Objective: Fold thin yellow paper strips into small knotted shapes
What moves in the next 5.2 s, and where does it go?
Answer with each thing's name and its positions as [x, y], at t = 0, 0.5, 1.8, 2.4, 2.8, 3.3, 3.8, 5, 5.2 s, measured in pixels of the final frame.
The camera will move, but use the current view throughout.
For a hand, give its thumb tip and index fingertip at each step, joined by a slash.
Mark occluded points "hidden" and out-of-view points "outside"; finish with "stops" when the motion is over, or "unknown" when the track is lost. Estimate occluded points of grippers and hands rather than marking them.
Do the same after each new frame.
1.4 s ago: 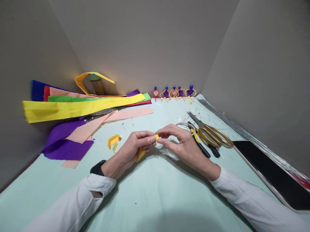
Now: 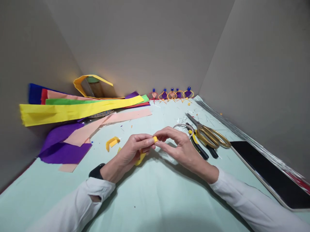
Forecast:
thin yellow paper strip with folded end: [155, 139] [157, 144] [137, 165] [157, 144] stops
right hand: [156, 142]/[154, 139] [158, 144]/[158, 145] [159, 146]/[157, 146] [157, 144]/[156, 142] [165, 134]/[165, 123] [166, 137]/[164, 127] [165, 134]/[165, 126] stops

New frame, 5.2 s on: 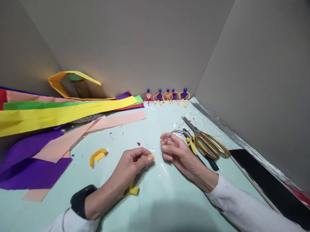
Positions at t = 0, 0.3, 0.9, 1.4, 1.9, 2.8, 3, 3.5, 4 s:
thin yellow paper strip with folded end: [152, 157] [152, 157] [152, 157] [153, 158] [149, 153] [153, 158] [152, 160] [142, 164] [153, 157]
left hand: [156, 156]/[153, 161] [155, 157]/[153, 161] [156, 156]/[153, 161] [156, 157]/[154, 162] [152, 150]/[151, 155] [154, 157]/[150, 164] [152, 158]/[151, 166] [155, 161]/[153, 170] [154, 157]/[153, 163]
right hand: [162, 147]/[163, 138] [162, 147]/[167, 146] [163, 144]/[167, 149] [165, 140]/[169, 153] [154, 154]/[152, 152] [151, 162]/[152, 161] [153, 163]/[152, 162] [155, 166]/[151, 167] [152, 161]/[152, 159]

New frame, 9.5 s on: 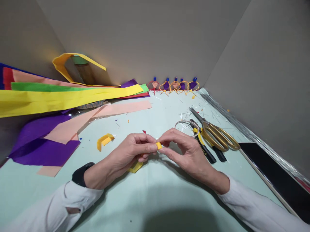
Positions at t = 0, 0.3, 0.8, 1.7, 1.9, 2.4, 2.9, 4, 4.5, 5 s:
thin yellow paper strip with folded end: [159, 146] [159, 148] [159, 147] [159, 145] [159, 145] [159, 146] [147, 148] hidden [159, 146] hidden
left hand: [161, 147]/[158, 149] [160, 149]/[156, 150] [160, 148]/[158, 152] [163, 147]/[159, 151] [161, 146]/[157, 149] [159, 145]/[155, 151] [162, 148]/[156, 153] [162, 148]/[157, 153] [162, 148]/[157, 151] [159, 150]/[157, 158]
right hand: [159, 149]/[157, 146] [160, 151]/[157, 148] [161, 149]/[160, 150] [160, 148]/[157, 145] [159, 147]/[157, 145] [160, 148]/[157, 146] [162, 150]/[158, 150] [161, 150]/[156, 148] [161, 149]/[158, 146] [161, 150]/[161, 154]

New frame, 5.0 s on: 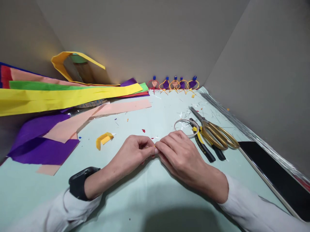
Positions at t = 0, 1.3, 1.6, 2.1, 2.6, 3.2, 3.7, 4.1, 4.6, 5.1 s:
left hand: [158, 149]/[155, 156] [158, 143]/[153, 151] [159, 145]/[155, 153] [160, 145]/[155, 154] [160, 144]/[154, 153] [159, 144]/[154, 152] [157, 145]/[154, 152] [157, 145]/[153, 151] stops
right hand: [160, 149]/[159, 152] [165, 140]/[164, 127] [162, 140]/[162, 127] [161, 142]/[162, 127] [161, 142]/[161, 129] [162, 138]/[163, 128] [160, 137]/[163, 126] [159, 131]/[165, 126] [157, 134]/[162, 127] [157, 129]/[171, 135]

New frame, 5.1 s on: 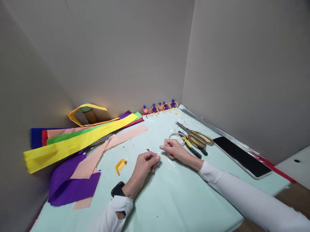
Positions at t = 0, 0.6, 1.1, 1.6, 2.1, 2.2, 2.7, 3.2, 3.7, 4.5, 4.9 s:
right hand: [159, 146]/[169, 148] [163, 141]/[171, 150] [165, 146]/[168, 151] [167, 152]/[170, 156] [166, 154]/[169, 160] [166, 154]/[169, 160] [166, 155]/[168, 160] [161, 156]/[158, 154] [159, 158]/[156, 156] [160, 157]/[156, 157] [159, 158]/[157, 160]

